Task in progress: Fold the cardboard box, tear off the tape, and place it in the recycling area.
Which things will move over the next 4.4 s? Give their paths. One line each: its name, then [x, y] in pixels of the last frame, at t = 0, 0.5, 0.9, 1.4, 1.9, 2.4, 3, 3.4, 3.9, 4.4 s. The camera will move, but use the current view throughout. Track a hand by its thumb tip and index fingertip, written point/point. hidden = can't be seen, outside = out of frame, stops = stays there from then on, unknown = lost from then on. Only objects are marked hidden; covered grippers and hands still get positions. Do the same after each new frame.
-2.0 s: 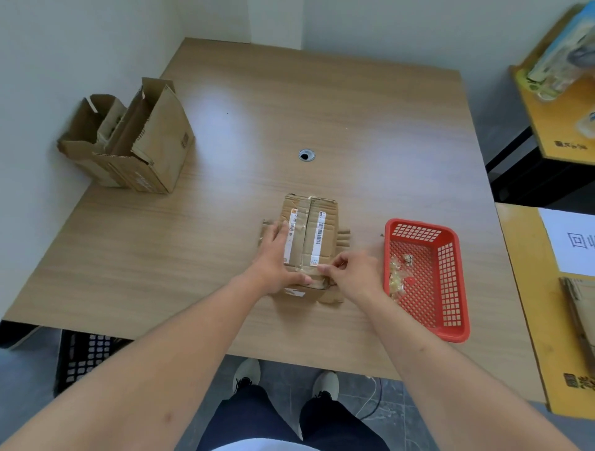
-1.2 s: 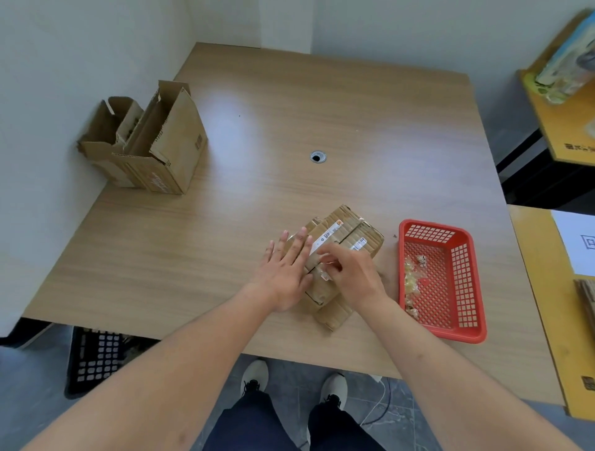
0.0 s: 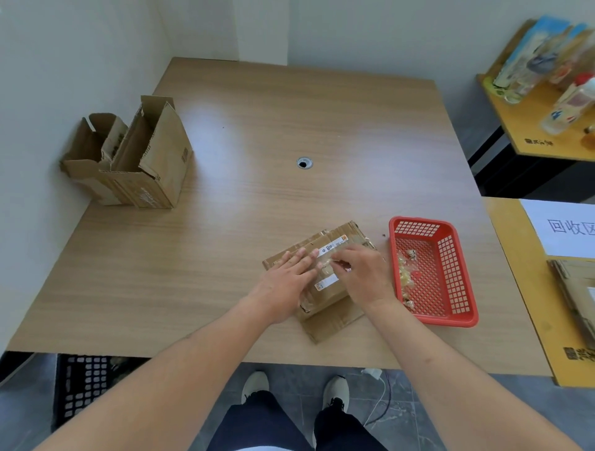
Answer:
strip of clear packing tape: [331, 263] [321, 277] [318, 276] [349, 254] [321, 267] [348, 247] [333, 257] [337, 257] [356, 246] [358, 253]
left hand: [304, 284]/[320, 257] [305, 282]/[322, 258] [308, 278]/[317, 257] [308, 279]/[316, 256] [312, 282]/[317, 258] [311, 284]/[316, 261] [316, 283]/[314, 265] [321, 276]/[314, 266] [333, 275]/[332, 262] [349, 275]/[349, 257]
right hand: [334, 265]/[331, 260] [320, 279]/[322, 265] [321, 275]/[323, 278] [356, 253]/[356, 258] [324, 275]/[319, 269] [355, 254]/[351, 251] [338, 269]/[332, 265] [353, 268]/[343, 270] [364, 248]/[353, 241] [357, 255]/[361, 247]

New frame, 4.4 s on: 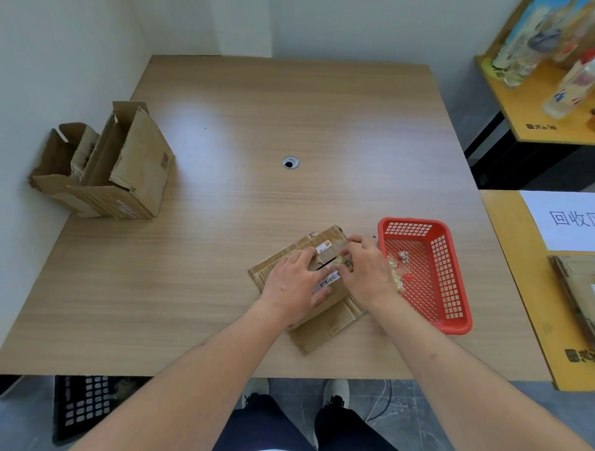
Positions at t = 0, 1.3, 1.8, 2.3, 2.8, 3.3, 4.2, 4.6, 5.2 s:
small cardboard box with barcode labels: [314, 285] [319, 281] [314, 273] [319, 272] [319, 270] [318, 260] [321, 261] [322, 262] [327, 264]
strip of clear packing tape: [342, 261] [341, 254] [366, 242] [364, 245] [362, 248] [369, 253] [378, 252] [403, 261] hidden
left hand: [330, 286]/[331, 267] [347, 291]/[338, 257] [337, 287]/[337, 250] [341, 287]/[339, 253] [358, 278]/[352, 240] [353, 275]/[355, 241] [355, 275]/[357, 241] [358, 277]/[358, 241] [354, 283]/[343, 237]
right hand: [340, 264]/[344, 255] [350, 257]/[339, 247] [368, 240]/[370, 233] [379, 253]/[361, 242] [363, 252]/[362, 245] [373, 257]/[368, 250] [377, 251]/[381, 248] [407, 258]/[407, 264] [372, 255]/[373, 242]

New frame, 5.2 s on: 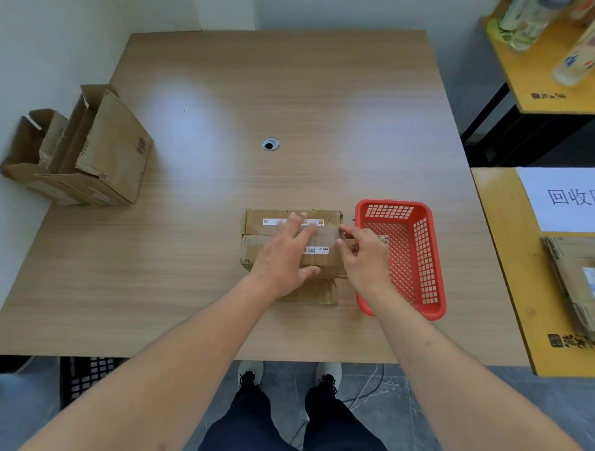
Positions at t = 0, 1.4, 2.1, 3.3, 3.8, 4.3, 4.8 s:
small cardboard box with barcode labels: [293, 249] [279, 252] [276, 223] [266, 253] [264, 252] [266, 253] [265, 261]
left hand: [319, 268]/[310, 221] [262, 285]/[244, 256] [223, 231]/[209, 218] [246, 263]/[238, 236] [260, 269]/[255, 243] [226, 273]/[209, 253] [231, 283]/[212, 250]
right hand: [339, 239]/[341, 226] [295, 252]/[331, 202] [316, 214]/[343, 198] [302, 251]/[314, 233] [268, 264]/[278, 237] [284, 266]/[302, 241] [284, 272]/[306, 244]

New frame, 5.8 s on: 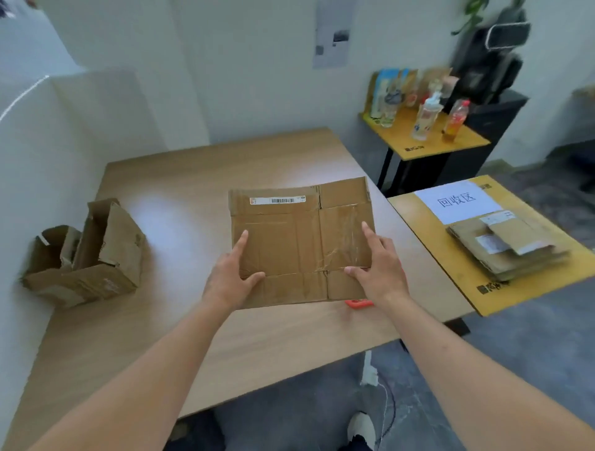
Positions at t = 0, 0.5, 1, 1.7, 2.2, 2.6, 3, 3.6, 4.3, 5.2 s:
small cardboard box with barcode labels: [301, 244] [429, 258] [504, 262] [502, 241] [491, 255] [482, 250] stops
left hand: [263, 271]/[242, 229] [398, 282]/[383, 230] [500, 280]/[478, 234] [507, 237]/[482, 214] [504, 257]/[487, 236] [516, 250]/[502, 233] [510, 249]/[503, 232] [535, 213]/[515, 200] [521, 218]/[487, 201] [196, 281]/[169, 266]
right hand: [347, 267]/[369, 221] [497, 298]/[539, 256] [591, 294]/outside [564, 241]/[563, 215] [550, 242]/[539, 226] [530, 248]/[515, 230] [531, 249]/[517, 231] [546, 203]/[528, 191] [541, 206]/[507, 189] [225, 265]/[216, 251]

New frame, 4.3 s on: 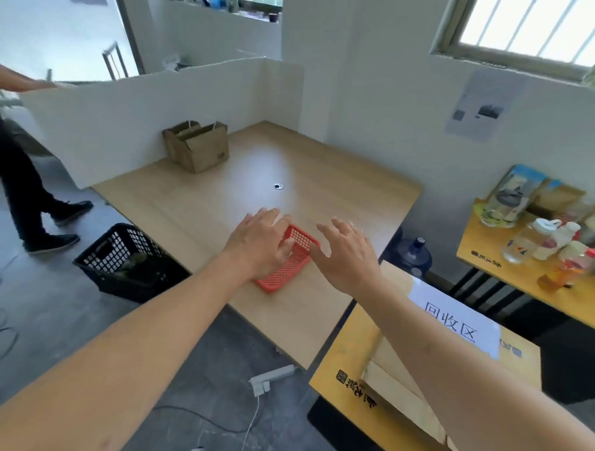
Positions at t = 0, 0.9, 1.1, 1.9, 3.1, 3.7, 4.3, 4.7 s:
long narrow cardboard box: [205, 147] [205, 147] [205, 147] [213, 152] [213, 171] [234, 201] [243, 213] [247, 214]
left hand: [292, 238]/[288, 211] [159, 145]/[162, 134] [159, 140]/[161, 131] [172, 144]/[180, 135] [173, 133]/[179, 130] [195, 172]/[206, 165] [195, 199]/[212, 189] [195, 194]/[206, 186]
right hand: [312, 242]/[320, 223] [174, 149]/[185, 147] [174, 143]/[183, 142] [179, 146]/[188, 136] [195, 162]/[198, 158] [202, 201]/[212, 191] [204, 219]/[211, 202] [208, 225]/[208, 215]

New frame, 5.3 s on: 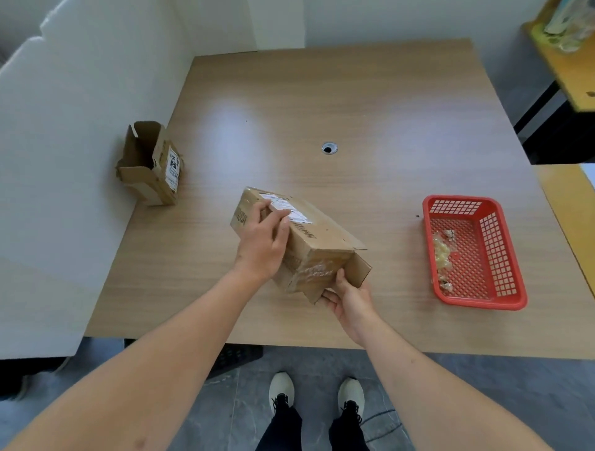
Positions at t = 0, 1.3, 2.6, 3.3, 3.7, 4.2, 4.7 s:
long narrow cardboard box: [297, 242] [318, 253] [318, 253] [310, 241] stops
left hand: [285, 218]/[287, 209] [352, 264]/[349, 235] [353, 266]/[349, 237] [349, 247]/[348, 235] stops
right hand: [337, 269]/[332, 267] [358, 275]/[359, 282] [370, 255]/[369, 258] [365, 260]/[365, 262] [372, 245]/[369, 250] [353, 254]/[349, 249] [354, 249]/[359, 250]

